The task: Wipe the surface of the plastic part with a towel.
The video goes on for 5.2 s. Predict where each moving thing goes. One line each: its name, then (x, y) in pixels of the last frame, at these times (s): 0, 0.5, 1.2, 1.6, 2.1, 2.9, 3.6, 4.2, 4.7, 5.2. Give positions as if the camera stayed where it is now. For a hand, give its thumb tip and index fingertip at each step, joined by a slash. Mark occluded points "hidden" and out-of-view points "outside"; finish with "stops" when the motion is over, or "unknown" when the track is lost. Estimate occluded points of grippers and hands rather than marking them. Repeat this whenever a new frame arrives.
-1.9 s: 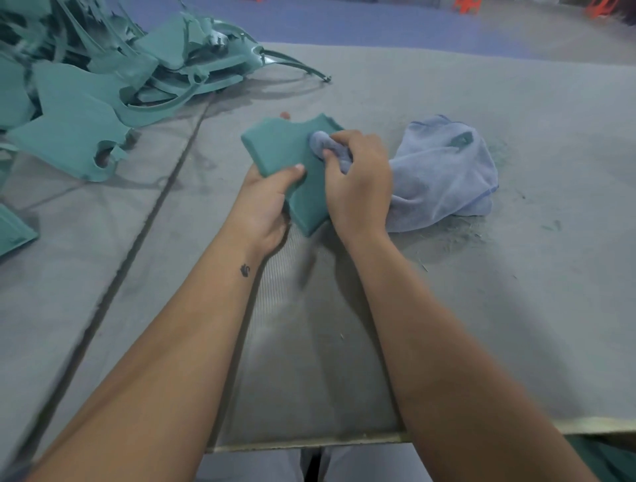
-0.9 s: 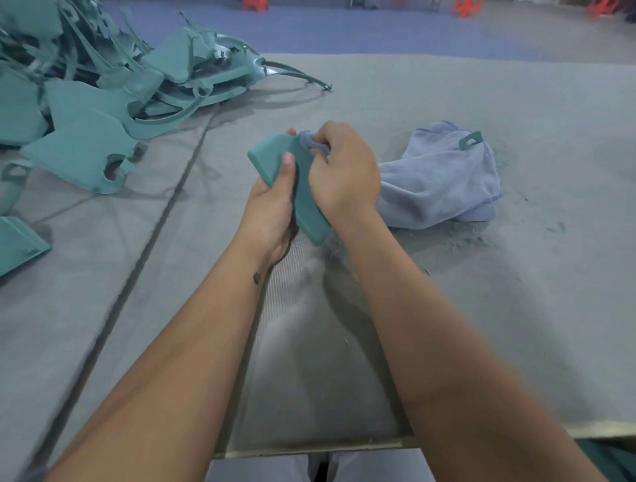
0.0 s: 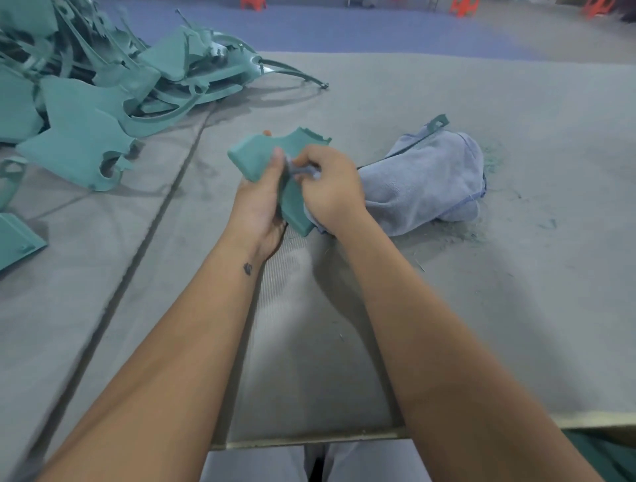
teal plastic part with long curved arm: (286, 159) (275, 171) (269, 167) (271, 152) (271, 158) (283, 183) (279, 185) (277, 157) (317, 173) (276, 138)
light blue towel: (419, 181) (428, 181) (423, 182) (428, 177) (424, 179) (409, 166) (413, 167) (423, 178) (431, 177) (438, 174)
left hand: (269, 152)/(292, 152) (259, 158)/(273, 152) (244, 154)/(271, 153) (273, 166)/(272, 150) (275, 170)/(272, 152) (276, 190)/(275, 171) (274, 192)/(272, 169) (276, 167)/(276, 153) (348, 210)/(291, 98) (245, 132)/(252, 124)
right hand: (303, 175)/(289, 170) (310, 169)/(316, 185) (307, 174)/(314, 183) (353, 144)/(355, 136) (334, 148)/(356, 155) (428, 123)/(446, 132) (434, 121)/(435, 121) (334, 147)/(335, 154) (373, 138)/(361, 153) (387, 134)/(373, 140)

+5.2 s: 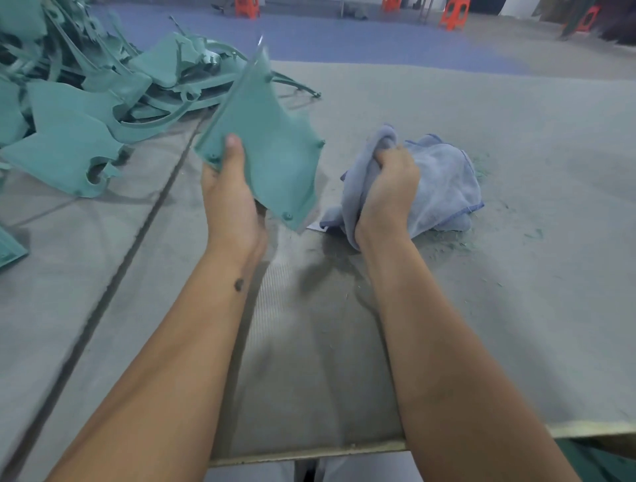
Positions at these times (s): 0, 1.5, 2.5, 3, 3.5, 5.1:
teal plastic part with long curved arm: (268, 147) (259, 162) (251, 167) (266, 168) (311, 175) (274, 174)
light blue towel: (427, 186) (396, 190) (400, 189) (411, 187) (401, 205) (401, 205)
left hand: (237, 141)/(244, 133) (222, 156)/(273, 160) (194, 160)/(243, 146) (214, 159)/(263, 143) (296, 163)/(264, 161) (257, 162)/(307, 164)
right hand: (378, 145)/(364, 151) (271, 206)/(256, 182) (285, 224)/(299, 230) (331, 156)/(338, 170) (329, 145)/(289, 154) (343, 157)/(336, 147)

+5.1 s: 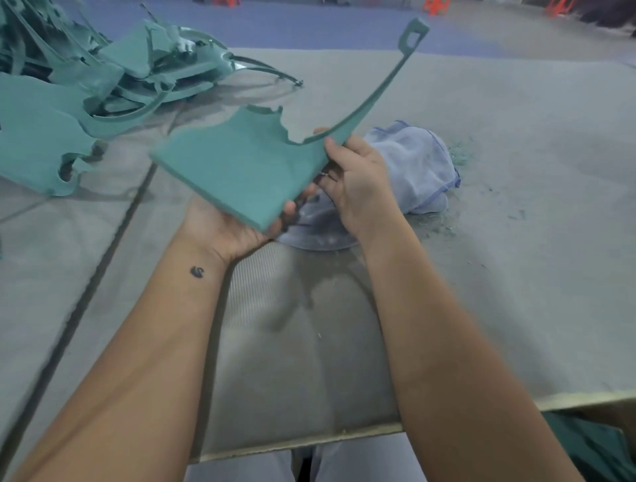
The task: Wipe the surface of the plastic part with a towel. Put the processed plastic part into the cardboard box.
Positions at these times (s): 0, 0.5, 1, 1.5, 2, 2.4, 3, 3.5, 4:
teal plastic part with long curved arm: (253, 164) (377, 150) outside outside outside outside hidden hidden hidden
light blue towel: (407, 171) (407, 171) (407, 171) (407, 171) (407, 171) (407, 171) (407, 171) (384, 181) (362, 146)
left hand: (235, 152)/(288, 153) (346, 157)/(339, 151) outside outside outside outside (262, 166)/(281, 168) (289, 202)/(292, 193) (251, 175)/(255, 162)
right hand: (325, 144)/(316, 134) (453, 156)/(449, 141) outside outside outside outside (272, 144)/(269, 163) (300, 186)/(290, 187) (381, 130)/(385, 108)

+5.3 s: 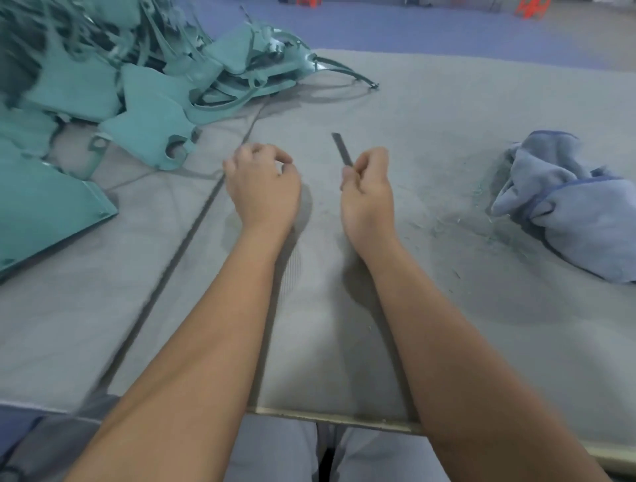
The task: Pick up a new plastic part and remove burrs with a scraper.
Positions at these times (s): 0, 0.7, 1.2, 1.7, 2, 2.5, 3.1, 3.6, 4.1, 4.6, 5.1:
yellow-handled scraper blade: (348, 161) (342, 171) (420, 145) (419, 155) (497, 126) (408, 141) (342, 178) (333, 187) (330, 187) (333, 183) (335, 180)
teal plastic part with long curved arm: (147, 129) (165, 113) (328, 186) (366, 192) (457, 115) (374, 172) (345, 139) (344, 119) (339, 119) (340, 115) (341, 114)
left hand: (280, 166)/(288, 160) (184, 175)/(183, 174) (251, 170)/(271, 169) (283, 163)/(291, 166) (300, 173)/(315, 166) (366, 181)/(366, 175) (318, 164)/(327, 152) (319, 155)/(332, 143) (314, 155)/(323, 139) stops
right hand: (349, 170)/(356, 170) (340, 177)/(338, 186) (410, 152)/(407, 155) (390, 160)/(389, 173) (457, 117)/(471, 134) (400, 148)/(395, 162) (339, 177)/(345, 196) (337, 182)/(334, 204) (338, 184)/(334, 203) (340, 182)/(337, 200) (346, 179)/(340, 198)

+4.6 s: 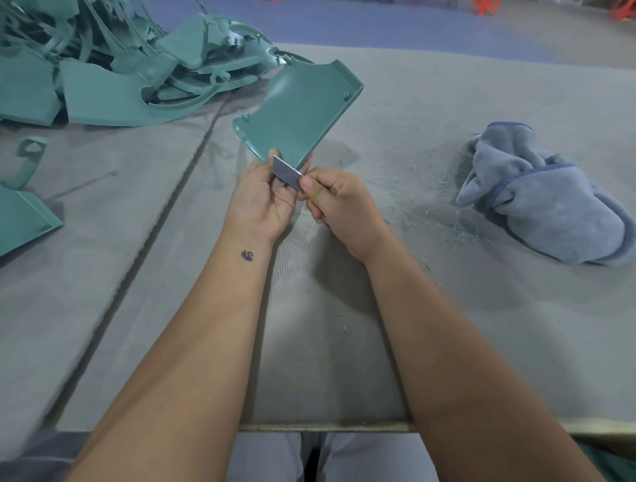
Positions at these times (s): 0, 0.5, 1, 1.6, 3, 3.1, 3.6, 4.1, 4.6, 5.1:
yellow-handled scraper blade: (297, 181) (299, 178) (303, 176) (394, 154) (345, 163) (324, 176) (347, 157) (342, 156) (337, 156) (383, 147)
teal plastic part with long curved arm: (298, 109) (299, 109) (299, 112) (292, 130) (285, 131) (288, 130) (284, 130) (281, 125) (295, 127) (302, 124)
left hand: (278, 152)/(289, 139) (280, 151)/(287, 137) (280, 155)/(287, 141) (265, 153)/(273, 140) (281, 159)/(277, 144) (284, 159)/(281, 146) (279, 158)/(275, 144) (263, 152)/(276, 145) (271, 154)/(287, 144) (295, 156)/(290, 135)
right hand: (305, 179)/(302, 198) (311, 176)/(306, 196) (315, 173)/(311, 191) (406, 140)/(371, 155) (344, 173)/(334, 176) (330, 183)/(322, 190) (348, 169)/(338, 171) (343, 167)/(332, 169) (338, 169)/(328, 171) (383, 151)/(372, 164)

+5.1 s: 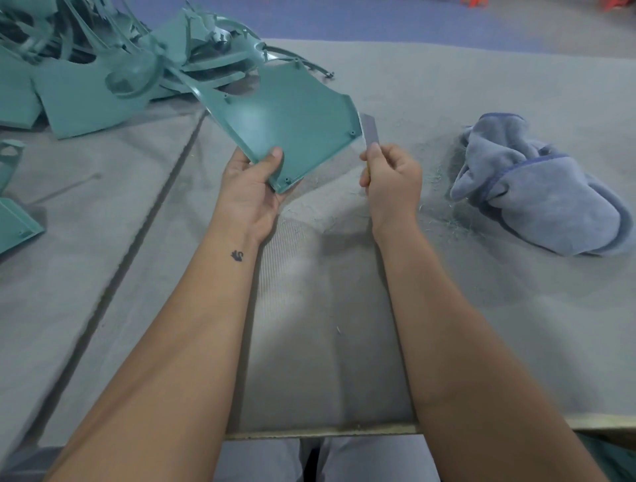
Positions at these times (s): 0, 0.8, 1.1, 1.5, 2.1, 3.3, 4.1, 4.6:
yellow-handled scraper blade: (373, 142) (359, 145) (328, 164) (344, 157) (316, 183) (419, 139) (367, 163) (375, 151)
teal plastic part with long curved arm: (288, 121) (279, 115) (281, 117) (278, 121) (278, 121) (299, 150) (270, 208) (272, 139)
left hand: (283, 154)/(277, 133) (274, 150)/(266, 130) (277, 150)/(272, 130) (275, 153)/(268, 135) (272, 152)/(267, 136) (274, 147)/(272, 129) (235, 135)/(270, 144) (232, 155)/(244, 145)
right hand: (372, 147)/(361, 160) (359, 153)/(355, 164) (332, 169)/(332, 182) (348, 163)/(345, 178) (320, 185)/(324, 198) (401, 139)/(383, 151) (364, 158)/(360, 157) (383, 148)/(382, 154)

